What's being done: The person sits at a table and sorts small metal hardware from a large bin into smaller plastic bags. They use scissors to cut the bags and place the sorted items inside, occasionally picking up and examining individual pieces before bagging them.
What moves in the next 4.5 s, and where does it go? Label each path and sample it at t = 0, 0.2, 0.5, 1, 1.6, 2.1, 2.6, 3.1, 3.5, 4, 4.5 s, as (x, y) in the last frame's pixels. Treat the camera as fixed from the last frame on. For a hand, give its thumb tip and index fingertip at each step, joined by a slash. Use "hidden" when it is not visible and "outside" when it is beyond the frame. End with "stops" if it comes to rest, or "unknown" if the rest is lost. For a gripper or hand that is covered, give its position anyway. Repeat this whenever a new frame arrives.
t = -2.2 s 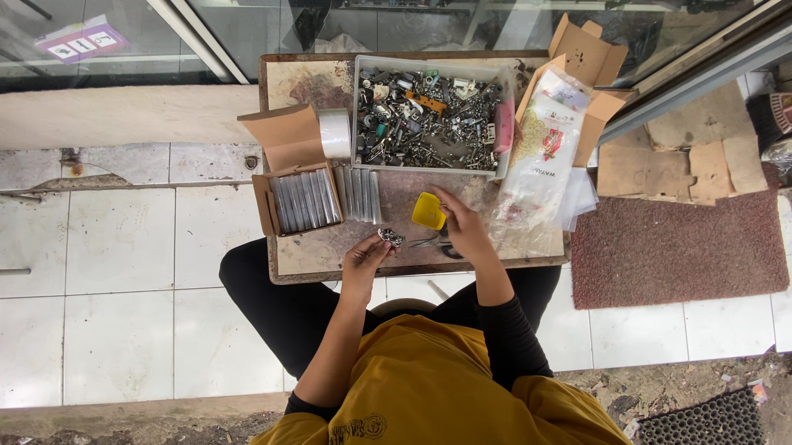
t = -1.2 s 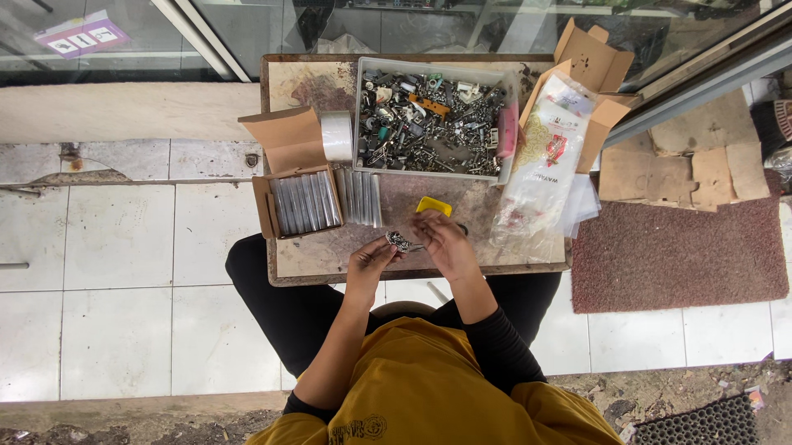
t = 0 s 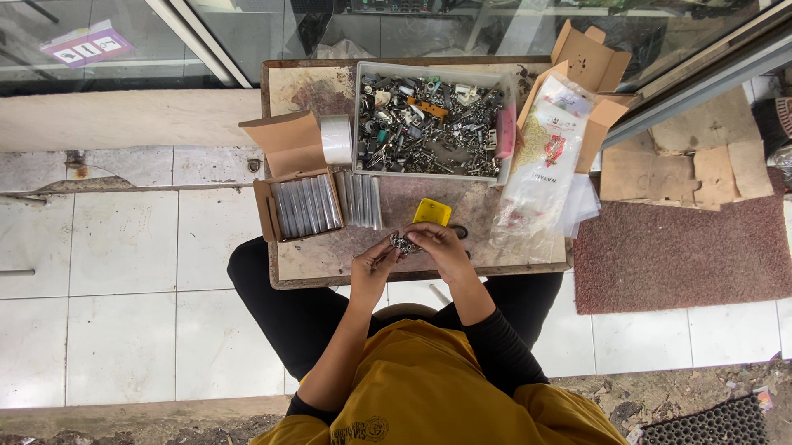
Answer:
right hand: (408, 235)/(405, 227) (418, 228)/(409, 220) (464, 204)/(436, 199) (406, 246)/(401, 234) (407, 243)/(403, 238) (406, 242)/(404, 242) (401, 240)/(400, 240) (440, 224)/(426, 204) (456, 219)/(423, 203) (408, 241)/(403, 244) (410, 238)/(407, 239)

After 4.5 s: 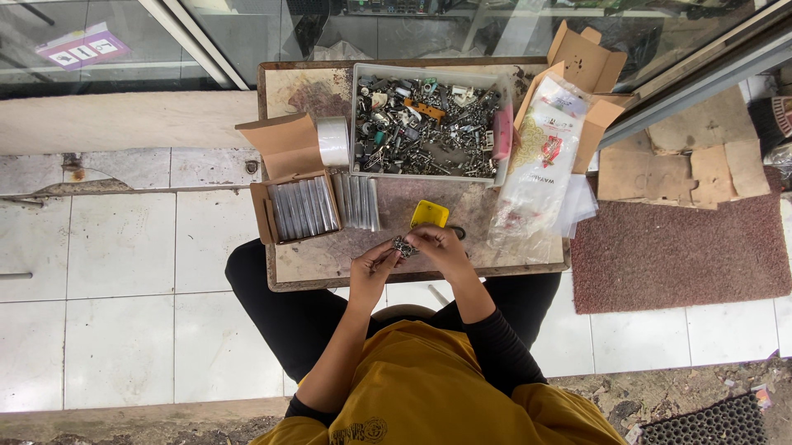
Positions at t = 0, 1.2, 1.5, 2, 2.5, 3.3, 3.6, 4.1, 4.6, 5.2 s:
right hand: (408, 239)/(405, 241) (408, 250)/(407, 244) (421, 230)/(415, 228) (470, 208)/(450, 183) (398, 260)/(395, 235) (396, 249)/(394, 234) (404, 244)/(397, 235) (403, 246)/(400, 237) (468, 206)/(450, 186) (395, 256)/(396, 234)

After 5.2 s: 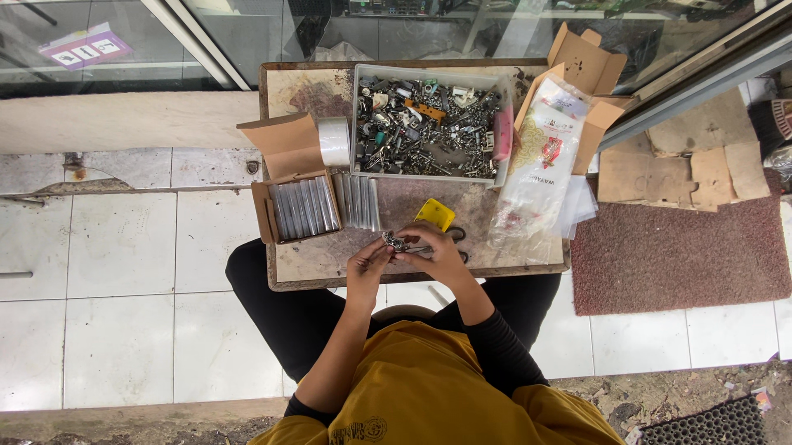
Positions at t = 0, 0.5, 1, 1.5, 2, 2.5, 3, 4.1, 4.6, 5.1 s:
right hand: (396, 256)/(397, 234) (397, 248)/(399, 241) (404, 235)/(403, 230) (474, 203)/(446, 187) (401, 248)/(402, 234) (402, 240)/(401, 241) (404, 245)/(400, 248) (456, 208)/(431, 199) (398, 251)/(402, 245) (402, 240)/(402, 243)

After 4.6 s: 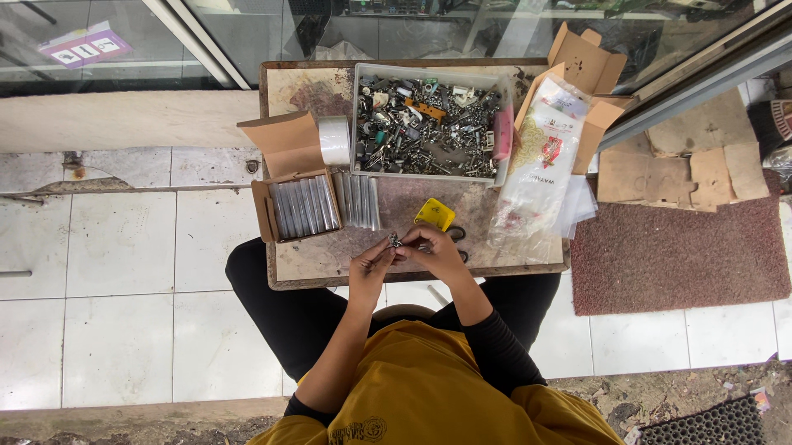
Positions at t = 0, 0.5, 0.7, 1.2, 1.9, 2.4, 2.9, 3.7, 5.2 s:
clump of small metal screws on a magnet: (395, 241) (398, 243) (395, 243) (392, 242) (394, 241) (399, 246) (407, 250) (404, 250) (411, 264)
left hand: (395, 251)/(393, 235) (394, 251)/(394, 237) (390, 250)/(388, 236) (389, 249)/(386, 236) (391, 248)/(391, 233) (397, 250)/(401, 239) (401, 254)/(405, 245) (398, 253)/(404, 245) (405, 265)/(410, 259)
right hand: (398, 251)/(401, 244) (401, 239)/(402, 242) (413, 228)/(410, 232) (442, 214)/(437, 216) (403, 244)/(402, 230) (396, 242)/(397, 233) (403, 239)/(405, 242) (400, 238)/(398, 235) (427, 224)/(423, 223)

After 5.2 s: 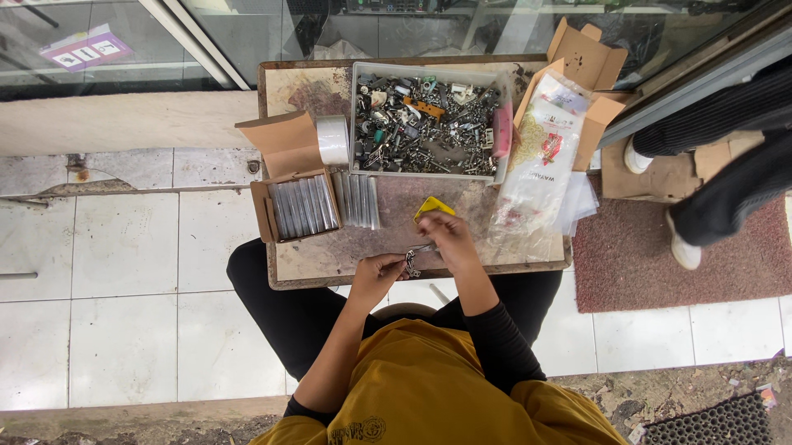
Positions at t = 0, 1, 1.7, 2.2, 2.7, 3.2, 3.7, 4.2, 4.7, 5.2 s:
clump of small metal screws on a magnet: (411, 263) (401, 246) (404, 249) (405, 246) (406, 252) (399, 246) (399, 248) (405, 254) (388, 239) (394, 241)
left hand: (404, 264)/(410, 258) (398, 253)/(403, 245) (399, 252)/(401, 248) (397, 252)/(400, 249) (401, 253)/(405, 248) (394, 249)/(397, 245) (396, 249)/(398, 247) (400, 250)/(402, 249) (383, 242)/(386, 240) (387, 245)/(387, 238)
right hand: (426, 223)/(422, 222) (397, 245)/(406, 239) (405, 244)/(407, 243) (411, 237)/(401, 229) (403, 237)/(405, 245) (460, 203)/(431, 204) (400, 246)/(399, 239) (404, 240)/(407, 243) (444, 216)/(434, 204) (398, 241)/(399, 226)

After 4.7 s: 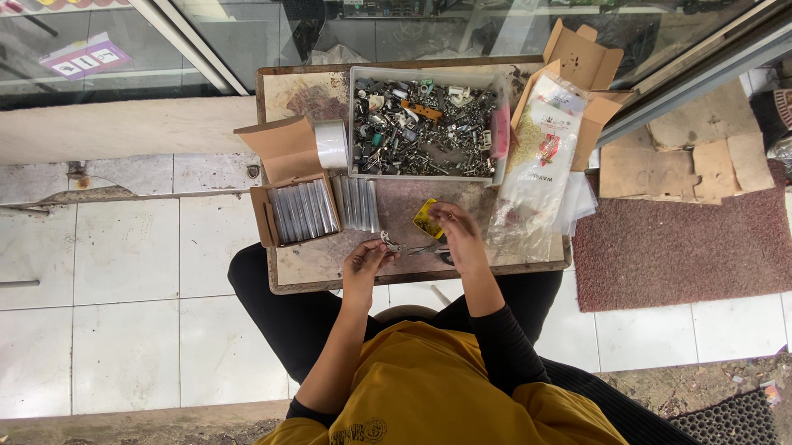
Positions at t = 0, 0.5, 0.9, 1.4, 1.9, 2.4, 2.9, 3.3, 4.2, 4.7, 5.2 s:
clump of small metal screws on a magnet: (387, 242) (393, 244) (406, 231) (440, 161) (435, 160) (423, 218) (404, 237) (395, 244) (383, 244) stops
left hand: (382, 245)/(385, 243) (386, 248)/(387, 241) (390, 245)/(388, 232) (383, 248)/(386, 240) (385, 250)/(388, 242) (392, 227)/(394, 215) (398, 239)/(397, 234) (388, 246)/(391, 231) (376, 247)/(375, 237) stops
right hand: (443, 219)/(433, 206) (397, 244)/(398, 229) (404, 225)/(406, 217) (448, 171)/(446, 173) (441, 161)/(441, 157) (423, 205)/(423, 207) (417, 211)/(406, 226) (405, 247)/(402, 238) (443, 216)/(430, 204) (452, 225)/(444, 196) (452, 229)/(427, 204)

